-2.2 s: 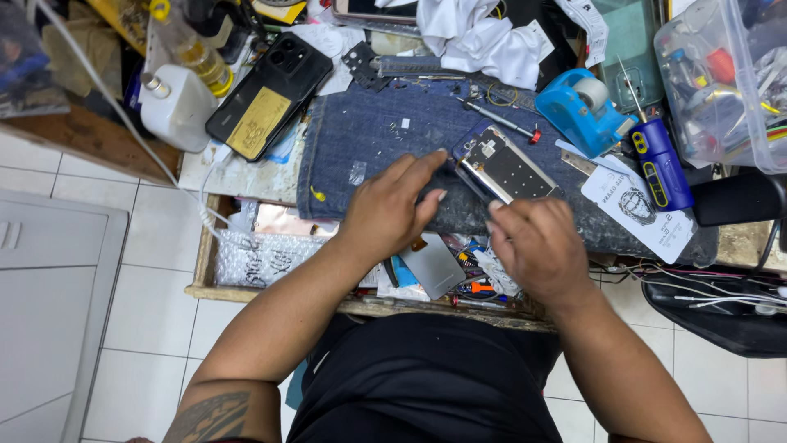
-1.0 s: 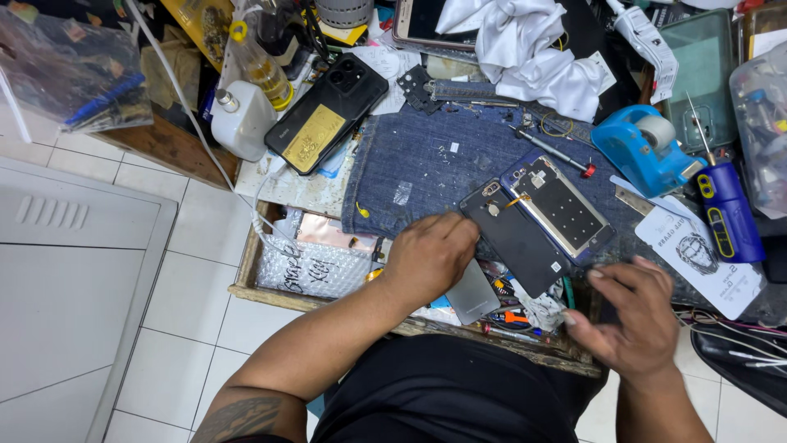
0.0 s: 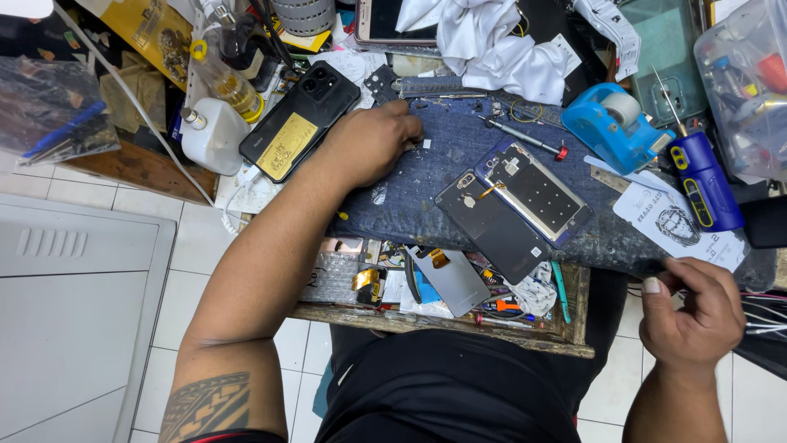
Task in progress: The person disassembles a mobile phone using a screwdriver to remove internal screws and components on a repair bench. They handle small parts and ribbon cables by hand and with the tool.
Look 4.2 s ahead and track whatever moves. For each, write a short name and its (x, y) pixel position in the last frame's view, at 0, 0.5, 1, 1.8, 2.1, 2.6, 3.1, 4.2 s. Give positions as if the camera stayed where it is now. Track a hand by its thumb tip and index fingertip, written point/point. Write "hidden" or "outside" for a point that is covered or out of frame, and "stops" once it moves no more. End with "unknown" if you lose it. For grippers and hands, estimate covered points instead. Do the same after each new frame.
left hand: (410, 144)/(417, 137) (407, 141)/(416, 142) (413, 135)/(409, 122) (426, 145)/(420, 144) (402, 146)/(397, 142) (450, 170)/(458, 162) (472, 181)/(489, 126) (487, 167)/(499, 144)
right hand: (654, 275)/(670, 266) (630, 267)/(645, 259) (639, 241)/(653, 234) (741, 228)/(745, 226) (654, 205)/(663, 200) (542, 179)/(542, 167) (492, 178)/(486, 164) (495, 179)/(502, 163)

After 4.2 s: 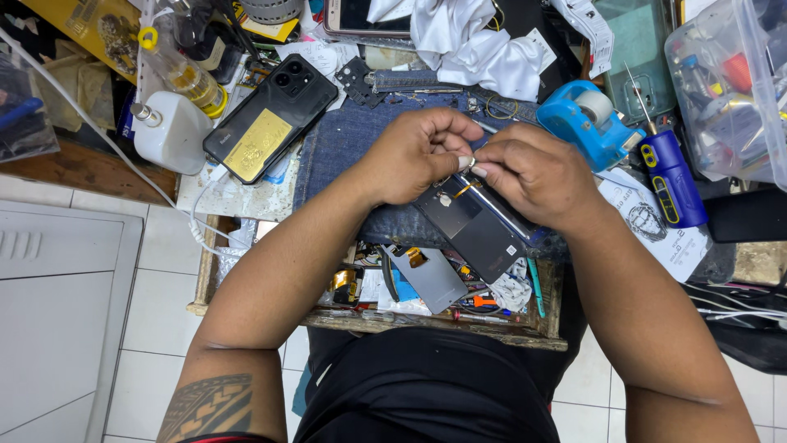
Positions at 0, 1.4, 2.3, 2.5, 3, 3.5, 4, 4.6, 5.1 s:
silver screwdriver with red cap: (484, 126) (484, 126) (484, 126) (484, 126) (484, 126) (484, 126) (484, 126) (496, 130) (510, 112)
small flat metal plate: (469, 164) (490, 151) (489, 155) stops
left hand: (466, 160)/(478, 135) (477, 154)/(480, 149) (469, 166)/(482, 154) (470, 168)/(482, 155) (468, 172)/(480, 157) (465, 177)/(482, 152) (464, 136)/(482, 125) (322, 168)/(322, 157) (334, 159)/(332, 148)
right hand: (475, 172)/(481, 156) (542, 170)/(551, 161) (534, 170)/(546, 163) (534, 172)/(545, 165) (532, 173)/(543, 167) (529, 173)/(541, 164) (576, 168)/(573, 159) (526, 144)/(534, 139) (528, 129)/(539, 123)

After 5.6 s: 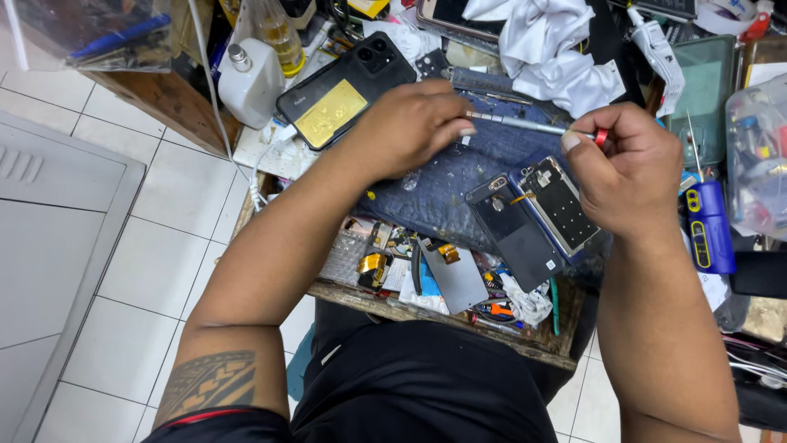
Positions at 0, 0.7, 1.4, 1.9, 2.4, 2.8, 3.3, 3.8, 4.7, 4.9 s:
silver screwdriver with red cap: (535, 126) (573, 156) (612, 182) (615, 176) (621, 173) (613, 161) (637, 153) (584, 134) (493, 167) (493, 166)
left hand: (470, 134)/(469, 118) (458, 140)/(463, 116) (482, 177)/(489, 167) (489, 126)/(488, 124) (454, 111)/(455, 105) (408, 159)/(410, 149) (410, 164)/(413, 154) (408, 163)/(411, 153) (416, 178)/(421, 164) (416, 178)/(421, 165)
right hand: (571, 137)/(578, 142) (601, 167)/(609, 167) (637, 194)/(645, 198) (642, 190)/(651, 191) (625, 173)/(641, 162) (600, 172)/(645, 128) (629, 161)/(681, 130) (567, 144)/(615, 99) (483, 179)/(506, 143) (486, 177)/(509, 141)

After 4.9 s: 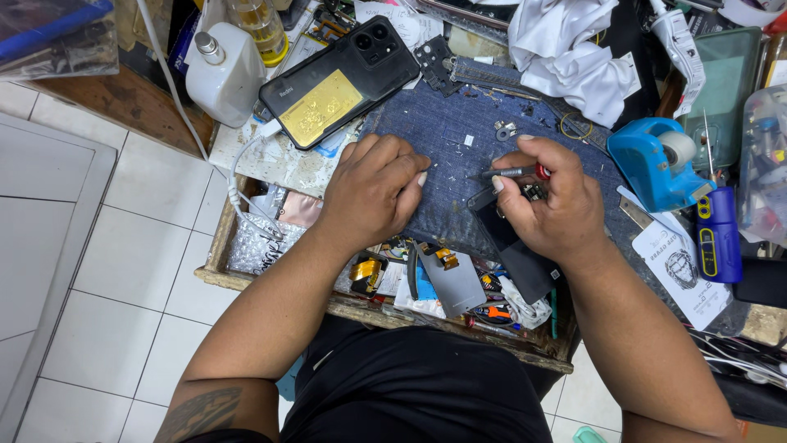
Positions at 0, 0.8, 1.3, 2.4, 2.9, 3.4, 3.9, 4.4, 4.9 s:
silver screwdriver with red cap: (509, 172) (593, 176) (598, 192) (597, 193) (596, 194) (597, 196) (595, 196) (595, 196) (589, 205)
left hand: (419, 180)/(426, 166) (422, 182)/(425, 168) (455, 205)/(461, 185) (504, 249)/(514, 231) unknown
right hand: (498, 180)/(529, 144) (575, 184)/(631, 154) (590, 195)/(642, 167) (586, 196)/(636, 170) (585, 197)/(635, 171) (585, 198)/(637, 173) (584, 199)/(632, 175) (582, 198)/(633, 176) (571, 211)/(623, 182)

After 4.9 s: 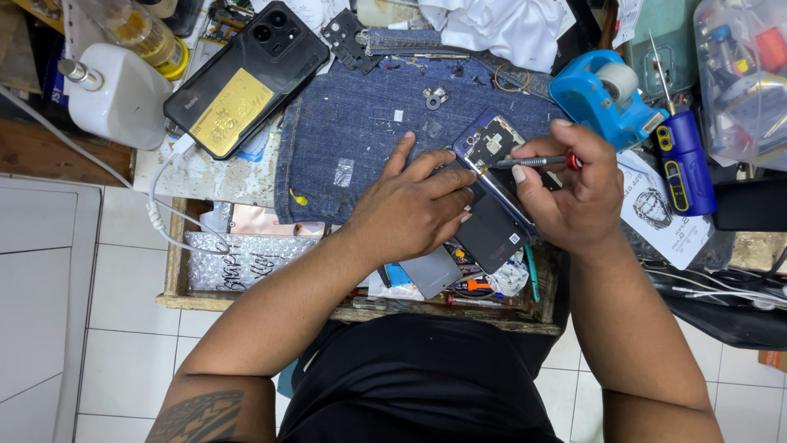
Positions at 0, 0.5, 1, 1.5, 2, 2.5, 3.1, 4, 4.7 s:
silver screwdriver with red cap: (536, 161) (543, 158) (555, 155) (558, 155) (564, 156) (584, 156) (621, 173) (601, 209) (591, 204)
left hand: (462, 224)/(467, 203) (461, 224)/(467, 203) (464, 182)/(482, 163) (478, 168)/(475, 168) (470, 170)/(467, 168) (478, 156)/(476, 146) (466, 137)/(467, 141) (487, 169)/(491, 172) (478, 166)/(487, 175)
right hand: (522, 171)/(563, 130) (528, 167)/(576, 128) (545, 159)/(595, 128) (544, 158)/(600, 129) (551, 159)/(610, 129) (577, 153)/(641, 129) (622, 171)/(696, 154) (573, 212)/(699, 195) (570, 211)/(682, 194)

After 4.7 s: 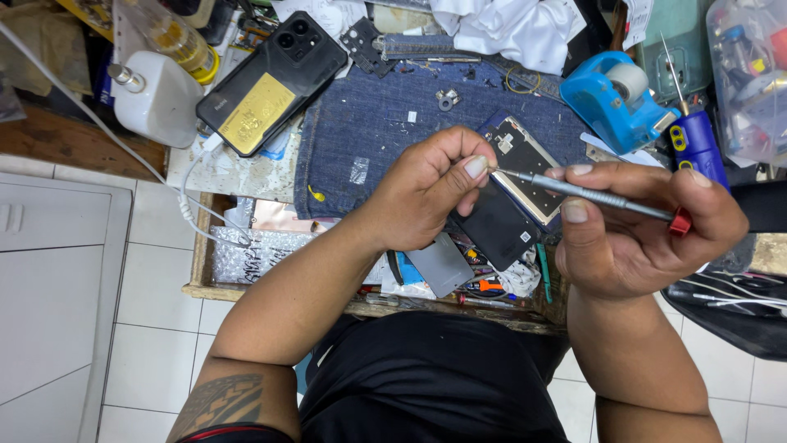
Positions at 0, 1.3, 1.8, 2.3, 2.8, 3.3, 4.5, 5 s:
silver screwdriver with red cap: (593, 196) (578, 156) (522, 141) (512, 136) (507, 138) (500, 138) (491, 165) (508, 157)
left hand: (483, 162)/(493, 171) (486, 148)/(487, 140) (469, 167)/(489, 160) (471, 169)/(484, 158) (476, 168)/(492, 152) (482, 166)/(488, 138) (453, 301)/(477, 289) (424, 408)/(453, 406)
right hand: (573, 203)/(681, 182) (558, 158)/(622, 139) (510, 152)/(527, 105) (505, 152)/(509, 113) (506, 153)/(500, 110) (486, 153)/(520, 130) (503, 147)/(503, 113) (533, 157)/(531, 125)

